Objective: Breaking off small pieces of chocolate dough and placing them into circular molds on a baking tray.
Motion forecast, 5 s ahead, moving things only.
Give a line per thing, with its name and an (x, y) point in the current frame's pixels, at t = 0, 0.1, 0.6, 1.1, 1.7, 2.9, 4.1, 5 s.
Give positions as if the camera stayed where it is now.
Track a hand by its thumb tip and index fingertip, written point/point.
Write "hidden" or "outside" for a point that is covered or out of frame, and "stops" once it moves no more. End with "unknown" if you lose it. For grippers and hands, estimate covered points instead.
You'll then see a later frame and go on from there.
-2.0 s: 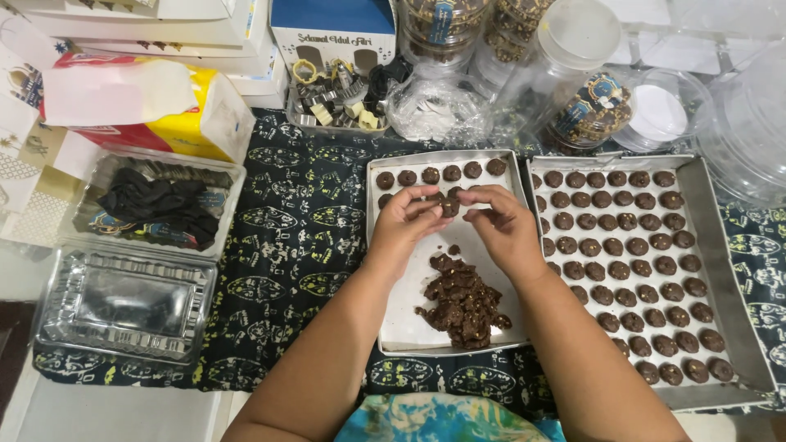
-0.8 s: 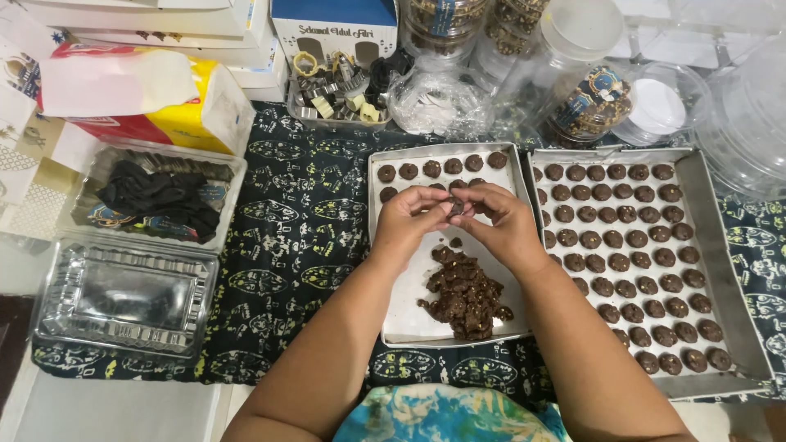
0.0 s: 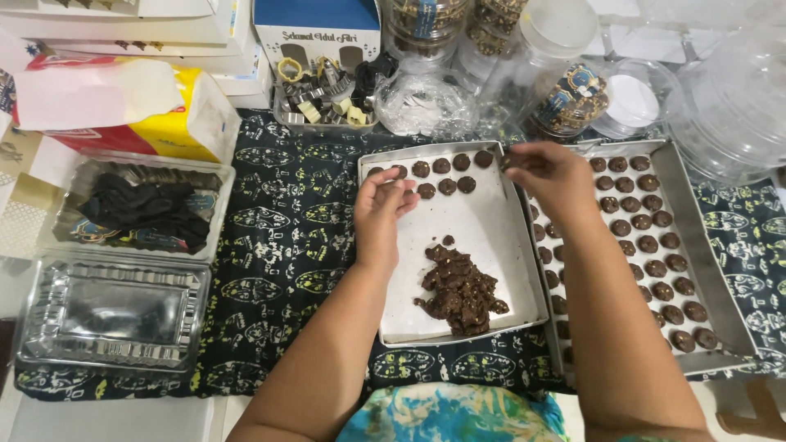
small round chocolate dough piece: (507, 162) (501, 172) (486, 181) stops
small round chocolate dough piece: hidden hidden hidden (435, 248) (443, 206) (446, 211) (446, 199) (438, 196)
left hand: (401, 183)/(397, 172) (398, 184)/(395, 172) (395, 184)/(390, 171) (394, 184)/(387, 170) (394, 185)/(388, 171) (444, 206)/(446, 191) (451, 211)/(446, 186) (433, 194)/(433, 181)
right hand: (503, 180)/(516, 152) (500, 183)/(499, 159) (489, 187)/(482, 171) (434, 253)/(428, 235) (444, 214)/(441, 203) (442, 224)/(444, 198) (455, 207)/(460, 188) (461, 195)/(457, 188)

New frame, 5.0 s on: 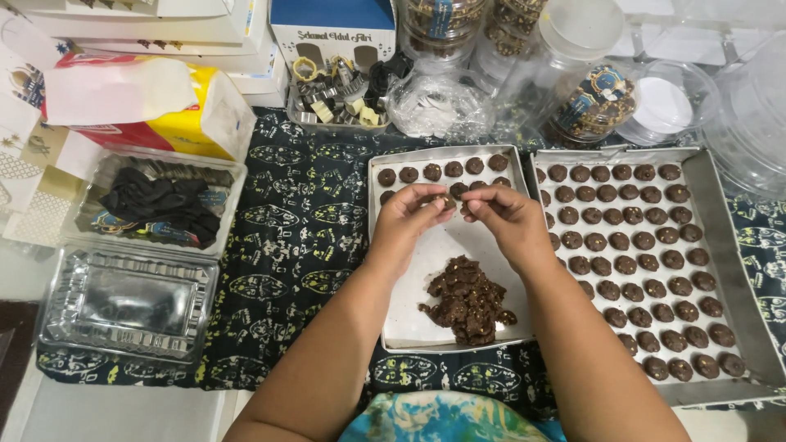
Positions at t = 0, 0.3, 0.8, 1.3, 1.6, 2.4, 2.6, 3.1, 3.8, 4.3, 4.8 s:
small round chocolate dough piece: (447, 203) (432, 195) (451, 210) (459, 212) (473, 205) (457, 213) (455, 217) (456, 213) stops
left hand: (441, 201)/(443, 187) (423, 191)/(422, 181) (454, 213)/(452, 197) (456, 210)/(454, 197) (450, 215)/(453, 204) (440, 208)/(446, 202) (449, 213)/(450, 202) (453, 218)/(451, 204) (447, 209)/(447, 207) (453, 213)/(453, 208) (455, 216)/(449, 201)
right hand: (471, 203)/(467, 196) (444, 255)/(436, 249) (455, 221)/(458, 189) (456, 215)/(460, 202) (479, 201)/(477, 186) (459, 222)/(462, 202) (456, 226)/(457, 206) (455, 217)/(457, 200) (456, 222)/(455, 200) (455, 220)/(458, 206) (459, 214)/(464, 200)

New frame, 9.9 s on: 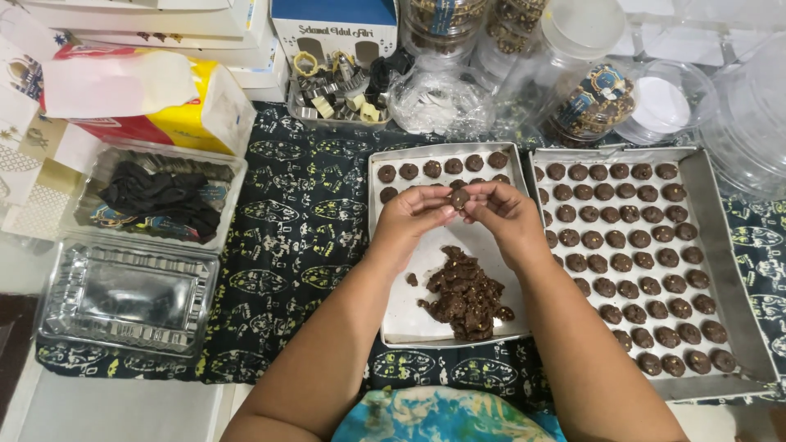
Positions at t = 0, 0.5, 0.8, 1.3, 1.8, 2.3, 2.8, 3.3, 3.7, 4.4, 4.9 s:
small round chocolate dough piece: (458, 199) (457, 202) (457, 203) (454, 205) (454, 204) (413, 199) (392, 221) stops
left hand: (453, 210)/(448, 190) (454, 208)/(449, 192) (457, 208)/(452, 191) (453, 208)/(448, 195) (451, 205)/(446, 187) (414, 206)/(412, 179) (394, 227)/(396, 210) (389, 222)/(394, 214) (415, 288)/(419, 280) (447, 229)/(431, 210) (445, 239)/(442, 226)
right hand: (468, 205)/(468, 187) (461, 207)/(462, 192) (462, 206)/(465, 192) (453, 216)/(458, 196) (449, 221)/(456, 192) (483, 193)/(482, 175) (479, 196)/(477, 181) (476, 202)/(473, 190) (450, 252)/(444, 247) (443, 243)/(445, 215) (467, 261)/(461, 250)

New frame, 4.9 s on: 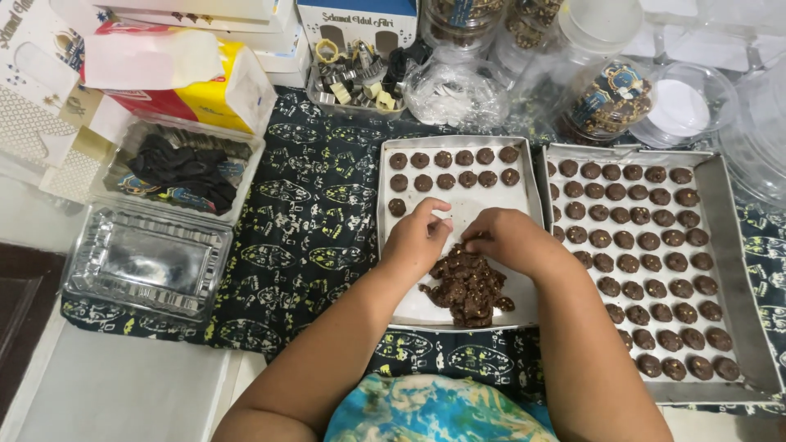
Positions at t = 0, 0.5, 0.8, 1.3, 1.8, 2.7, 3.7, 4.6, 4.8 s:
small round chocolate dough piece: hidden (471, 245) (460, 220) (468, 205) (443, 221) (446, 210) (441, 214) (444, 216) (441, 209)
left hand: (449, 225)/(447, 213) (427, 219)/(438, 203) (427, 216)/(435, 200) (424, 215)/(432, 200) (418, 208)/(425, 193) (437, 208)/(438, 197) (440, 211)/(434, 198) (438, 214)/(440, 202) (434, 209)/(434, 197)
right hand: (469, 248)/(464, 238) (471, 248)/(464, 241) (459, 221)/(456, 211) (469, 207)/(467, 191) (443, 223)/(436, 214) (446, 223)/(449, 184) (445, 213)/(447, 205) (446, 221)/(451, 210) (444, 220)/(451, 200)

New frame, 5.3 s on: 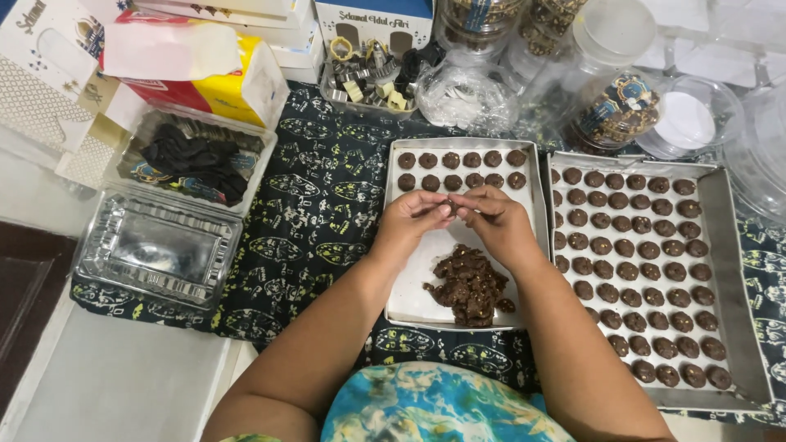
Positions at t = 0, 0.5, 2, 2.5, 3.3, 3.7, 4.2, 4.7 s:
right hand: (456, 211)/(455, 196) (453, 212)/(454, 198) (474, 208)/(470, 217) (456, 216)/(463, 196) (455, 210)/(461, 196) (452, 208)/(456, 197) (463, 210)/(451, 198) (452, 217)/(458, 189)

